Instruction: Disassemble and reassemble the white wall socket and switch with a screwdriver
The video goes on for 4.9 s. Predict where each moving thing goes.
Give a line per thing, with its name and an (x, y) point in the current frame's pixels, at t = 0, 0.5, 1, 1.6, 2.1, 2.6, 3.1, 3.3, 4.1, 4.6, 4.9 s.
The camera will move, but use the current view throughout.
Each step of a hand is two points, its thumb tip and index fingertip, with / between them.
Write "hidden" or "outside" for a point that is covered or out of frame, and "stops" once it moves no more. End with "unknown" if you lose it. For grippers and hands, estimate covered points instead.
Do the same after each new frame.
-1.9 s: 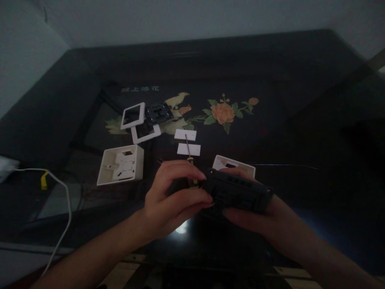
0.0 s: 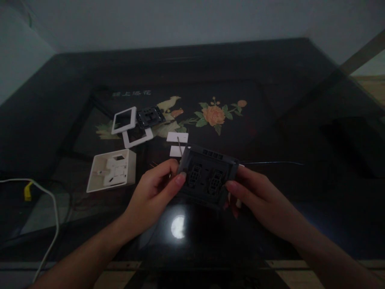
dark gray switch module: (206, 178) (207, 178) (206, 178) (206, 180) (200, 177) (201, 187) (207, 185) (209, 188) (215, 204) (219, 193) (224, 186)
small metal screw: hidden hidden (224, 184) (221, 188) (214, 198) (215, 202) (216, 207) (210, 209) (199, 194) (170, 167) (161, 158)
left hand: (189, 174)/(175, 189) (186, 175)/(173, 191) (185, 176)/(172, 192) (181, 171)/(178, 179) (215, 201)/(210, 197) (217, 213)/(214, 209) (225, 215)/(213, 209) (218, 217)/(210, 209) (195, 186)/(188, 192) (156, 142)/(154, 145) (153, 140)/(154, 141)
right hand: (217, 183)/(218, 189) (217, 187)/(223, 198) (220, 184)/(222, 199) (220, 181)/(217, 189) (210, 190)/(210, 197) (212, 203)/(224, 207) (217, 199)/(203, 170) (216, 217)/(205, 174) (216, 209)/(215, 177) (225, 192)/(223, 165) (241, 175)/(230, 155)

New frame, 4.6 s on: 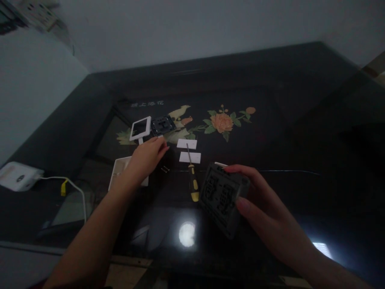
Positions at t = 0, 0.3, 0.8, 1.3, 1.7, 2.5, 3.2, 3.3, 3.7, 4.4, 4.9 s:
dark gray switch module: (223, 198) (229, 192) (229, 179) (171, 171) (160, 157) (186, 181) (186, 180) (188, 182) (188, 183) (189, 178) (191, 185)
white rocker cover: (187, 144) (187, 144) (187, 144) (187, 144) (187, 144) (187, 144) (186, 143) (186, 143) (219, 150) (223, 167) (215, 178)
yellow and black screwdriver: (192, 173) (192, 173) (192, 173) (192, 173) (188, 171) (227, 150) (221, 149) (220, 148) (216, 148) stops
small metal screw: (180, 173) (172, 164) (163, 154) stops
left hand: (167, 148)/(165, 151) (165, 147)/(166, 147) (203, 176)/(207, 155) (165, 159)/(169, 153) (153, 150)/(157, 143) (188, 182)/(188, 164) (188, 185)/(187, 164) (190, 187)/(189, 166) (189, 186)/(191, 166) (185, 189)/(187, 156) (177, 184)/(189, 161)
right hand: (229, 198)/(228, 173) (244, 182)/(235, 164) (241, 173)/(233, 154) (216, 172)/(209, 167) (186, 176)/(186, 168) (217, 144)/(216, 135) (185, 143)/(186, 135) (188, 140)/(189, 136) (222, 145)/(221, 139) (222, 174)/(223, 148) (215, 187)/(213, 160)

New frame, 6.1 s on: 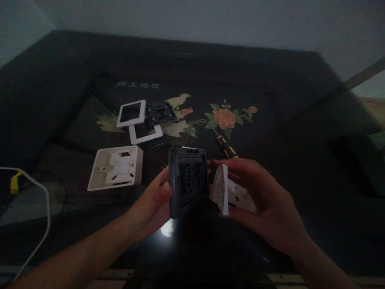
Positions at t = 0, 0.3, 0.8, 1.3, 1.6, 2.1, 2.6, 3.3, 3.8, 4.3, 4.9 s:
dark gray switch module: (189, 181) (193, 194) (193, 201) (194, 205) (198, 203) (196, 198) (197, 201) (197, 208) (199, 211) (198, 208) (207, 193)
white rocker cover: (223, 189) (212, 192) (203, 195) (205, 199) (209, 199) (210, 201) (214, 206) (215, 208) (218, 213) (216, 207) (224, 203)
left hand: (174, 181)/(198, 164) (189, 204)/(206, 167) (187, 216)/(205, 163) (187, 220)/(214, 162) (195, 205)/(215, 183) (216, 228)/(209, 165) (214, 226)/(214, 175) (213, 225)/(217, 178) (212, 230)/(216, 179) (211, 226)/(217, 188) (211, 225)/(208, 168)
right hand: (218, 208)/(224, 165) (214, 207)/(219, 168) (210, 213)/(211, 172) (209, 220)/(212, 177) (210, 214)/(216, 180) (202, 217)/(207, 185) (202, 212)/(207, 187) (204, 219)/(209, 184) (205, 223)/(212, 178) (201, 211)/(208, 190) (211, 204)/(221, 178)

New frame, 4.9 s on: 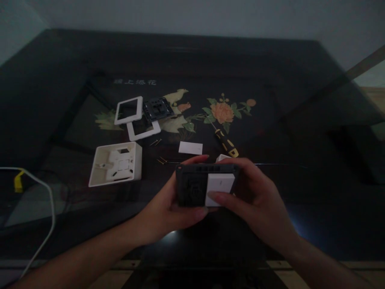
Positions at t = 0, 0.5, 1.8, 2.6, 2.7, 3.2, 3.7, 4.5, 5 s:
dark gray switch module: (206, 185) (245, 160) (266, 188) (260, 178) (257, 174) (247, 170) (246, 175) (243, 174) (243, 172)
white rocker cover: (220, 189) (259, 163) (280, 184) (274, 179) (270, 175) (257, 172) (258, 176) (252, 177) (252, 175)
white rocker cover: (191, 148) (191, 148) (190, 153) (191, 152) (192, 150) (195, 149) (197, 146) (215, 166) (219, 171)
left hand: (210, 215)/(206, 160) (182, 158)/(188, 151) (190, 158)/(191, 148) (193, 156)/(194, 146) (195, 155)/(194, 145) (201, 150)/(198, 146) (197, 148)/(194, 157) (217, 182)/(214, 142) (211, 184)/(230, 154)
right hand: (210, 195)/(219, 169) (248, 162)/(258, 142) (284, 160)/(264, 161) (275, 157)/(262, 157) (266, 161)/(257, 156) (262, 163)/(251, 154) (260, 165)/(249, 158) (251, 171)/(244, 160) (250, 170)/(246, 162)

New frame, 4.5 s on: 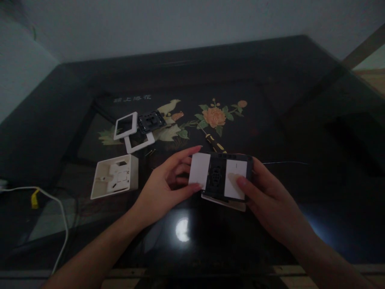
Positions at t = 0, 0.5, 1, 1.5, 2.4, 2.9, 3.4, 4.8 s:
dark gray switch module: (227, 177) (227, 175) (227, 175) (223, 178) (220, 182) stops
white rocker cover: (235, 179) (235, 178) (236, 177) (230, 181) (228, 184) (229, 185) (228, 185) (226, 187)
white rocker cover: (199, 171) (204, 176) (201, 178) (205, 178) (208, 183) stops
left hand: (203, 187)/(199, 149) (200, 189)/(212, 159) (197, 188)/(211, 158) (204, 187)/(204, 160) (215, 199)/(213, 166) (214, 201)/(210, 166) (213, 203)/(209, 166) (209, 191)/(208, 171)
right hand: (233, 174)/(228, 163) (232, 173)/(231, 165) (233, 174)/(231, 165) (225, 180)/(229, 167) (221, 183)/(224, 171) (222, 184)/(224, 171) (222, 184)/(225, 171) (220, 187)/(222, 169)

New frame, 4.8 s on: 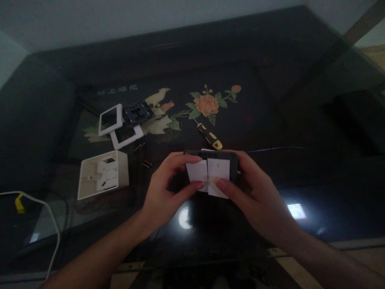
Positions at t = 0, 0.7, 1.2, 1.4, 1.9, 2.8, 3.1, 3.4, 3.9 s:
dark gray switch module: (210, 173) (208, 176) (207, 180) (207, 181) (206, 181) (194, 178) (193, 175) (195, 174) (203, 181)
white rocker cover: (218, 177) (217, 182) (217, 186) (217, 187) (217, 186) (205, 179) (203, 176) (205, 174) (207, 180)
white rocker cover: (197, 174) (195, 179) (193, 184) (193, 184) (193, 184) (183, 181) (182, 178) (184, 177) (191, 188)
left hand: (202, 182)/(199, 162) (202, 182)/(184, 145) (203, 186)/(194, 162) (202, 185)/(192, 166) (202, 186)/(191, 164) (184, 165)/(183, 157) (183, 162)/(182, 156) (184, 159)/(184, 150) (217, 213)/(204, 149)
right hand: (212, 178)/(214, 159) (210, 185)/(209, 162) (209, 189)/(208, 166) (209, 189)/(206, 166) (209, 186)/(206, 164) (227, 170)/(226, 158) (234, 167)/(230, 171) (243, 157)/(227, 157) (214, 175)/(214, 159)

